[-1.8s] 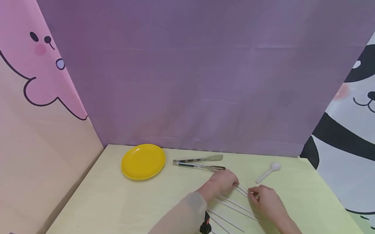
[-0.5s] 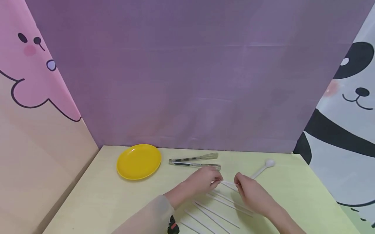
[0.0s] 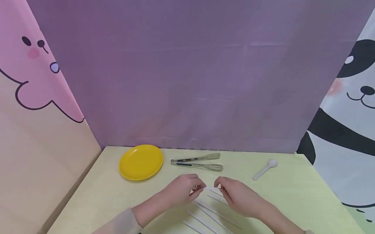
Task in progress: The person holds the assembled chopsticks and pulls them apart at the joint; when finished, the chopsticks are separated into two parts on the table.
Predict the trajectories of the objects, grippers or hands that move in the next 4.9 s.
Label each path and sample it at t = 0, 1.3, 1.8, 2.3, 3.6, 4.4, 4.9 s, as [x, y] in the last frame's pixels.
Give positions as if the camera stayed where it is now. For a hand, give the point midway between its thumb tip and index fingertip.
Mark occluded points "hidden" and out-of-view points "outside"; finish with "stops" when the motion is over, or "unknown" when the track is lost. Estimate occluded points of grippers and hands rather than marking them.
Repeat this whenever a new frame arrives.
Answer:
white chopstick handle half: [202, 189] [197, 193] [200, 194] hidden [155, 190] [154, 196] [154, 196]
white chopstick tip half: [223, 189] [220, 195] [222, 196] [259, 177] [280, 203] [278, 210] [278, 209]
left hand: [210, 186] [211, 192] [213, 194] unknown
right hand: [225, 186] [223, 195] [224, 197] [254, 177] [275, 197] [275, 205] [272, 200]

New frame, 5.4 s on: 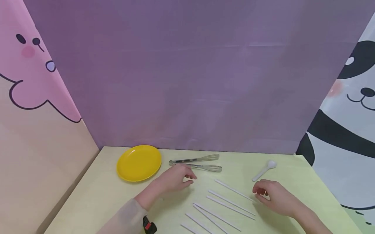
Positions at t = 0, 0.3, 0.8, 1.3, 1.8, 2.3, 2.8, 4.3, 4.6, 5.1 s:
white chopstick handle half: [225, 185] [225, 185] [225, 187] [226, 187] [221, 185] [197, 193] [192, 189] [163, 177] [140, 186] [146, 194]
white chopstick tip half: [246, 197] [246, 197] [245, 196] [244, 196] [242, 190] [220, 195] [215, 190] [265, 170] [290, 175] [288, 196]
left hand: [201, 179] [223, 179] [233, 184] [233, 184] [228, 184] [207, 193] [202, 189] [179, 178] [154, 187] [160, 191]
right hand: [259, 191] [252, 190] [248, 193] [247, 194] [245, 189] [221, 196] [218, 191] [259, 171] [285, 174] [281, 194]

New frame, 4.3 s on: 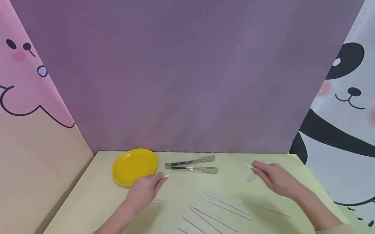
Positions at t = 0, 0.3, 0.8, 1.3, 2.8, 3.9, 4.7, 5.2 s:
white chopstick handle half: [159, 180] [136, 189] [142, 198] [145, 203] stops
white chopstick tip half: [260, 170] [284, 173] [282, 195] [275, 211] [271, 216] stops
white chopstick handle half: [216, 198] [216, 198] [216, 198] [216, 198] [216, 198] [212, 195] [203, 186] [189, 175]
white chopstick tip half: [239, 209] [239, 209] [239, 209] [239, 209] [239, 209] [234, 200] [226, 187] [231, 175]
left hand: [175, 181] [150, 190] [156, 194] [159, 200] [202, 186] [217, 191] [213, 186] [196, 177]
right hand: [254, 171] [279, 173] [276, 192] [273, 207] [247, 197] [235, 195] [227, 189] [233, 177]

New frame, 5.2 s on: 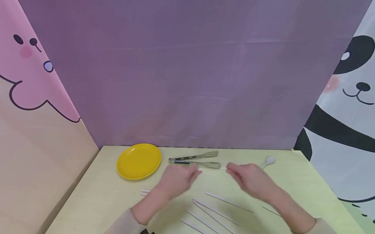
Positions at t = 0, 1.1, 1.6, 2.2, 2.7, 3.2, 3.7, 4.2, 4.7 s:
white chopstick handle half: [192, 170] [153, 188] [150, 202] [149, 200] stops
white chopstick tip half: [234, 171] [282, 196] [278, 212] [278, 216] [277, 218] stops
white chopstick handle half: [216, 197] [216, 197] [216, 197] [216, 197] [216, 197] [216, 197] [216, 197] [215, 199] [212, 188]
white chopstick tip half: [240, 207] [240, 207] [240, 207] [240, 207] [240, 207] [240, 207] [240, 207] [237, 207] [234, 192]
left hand: [200, 172] [168, 186] [166, 200] [164, 198] [165, 195] [183, 187] [216, 189] [218, 196] [221, 186]
right hand: [237, 172] [275, 193] [277, 209] [276, 212] [274, 213] [263, 202] [244, 197] [239, 203] [236, 190]

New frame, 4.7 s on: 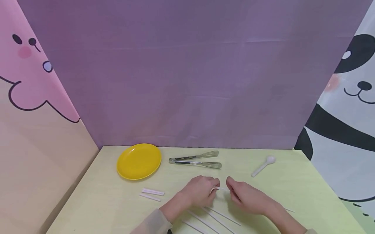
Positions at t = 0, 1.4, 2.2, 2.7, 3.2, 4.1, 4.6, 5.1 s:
white chopstick handle half: [213, 188] [190, 170] [143, 186] [145, 195] [146, 204] stops
white chopstick tip half: [235, 192] [242, 174] [283, 183] [287, 205] [282, 223] [278, 226] [275, 228] [275, 228]
left hand: [221, 186] [192, 170] [157, 184] [159, 191] [159, 201] [170, 195] [202, 193] [215, 200]
right hand: [237, 190] [249, 176] [277, 181] [281, 201] [279, 218] [269, 214] [245, 204] [232, 208]

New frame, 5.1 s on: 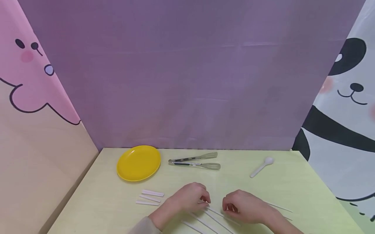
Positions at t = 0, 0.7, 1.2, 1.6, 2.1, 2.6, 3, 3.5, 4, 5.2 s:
white two-piece chopstick: [216, 212] [215, 211] [217, 196] [216, 192] [216, 189] [215, 189] [215, 192] [215, 188] [216, 189] [214, 186]
left hand: [214, 200] [215, 204] [216, 194] [216, 192] [215, 190] [214, 189] [214, 191] [215, 190] [215, 190] [212, 187]
right hand: [231, 208] [228, 212] [230, 196] [230, 194] [230, 191] [229, 191] [229, 194] [230, 191] [230, 191] [227, 190]

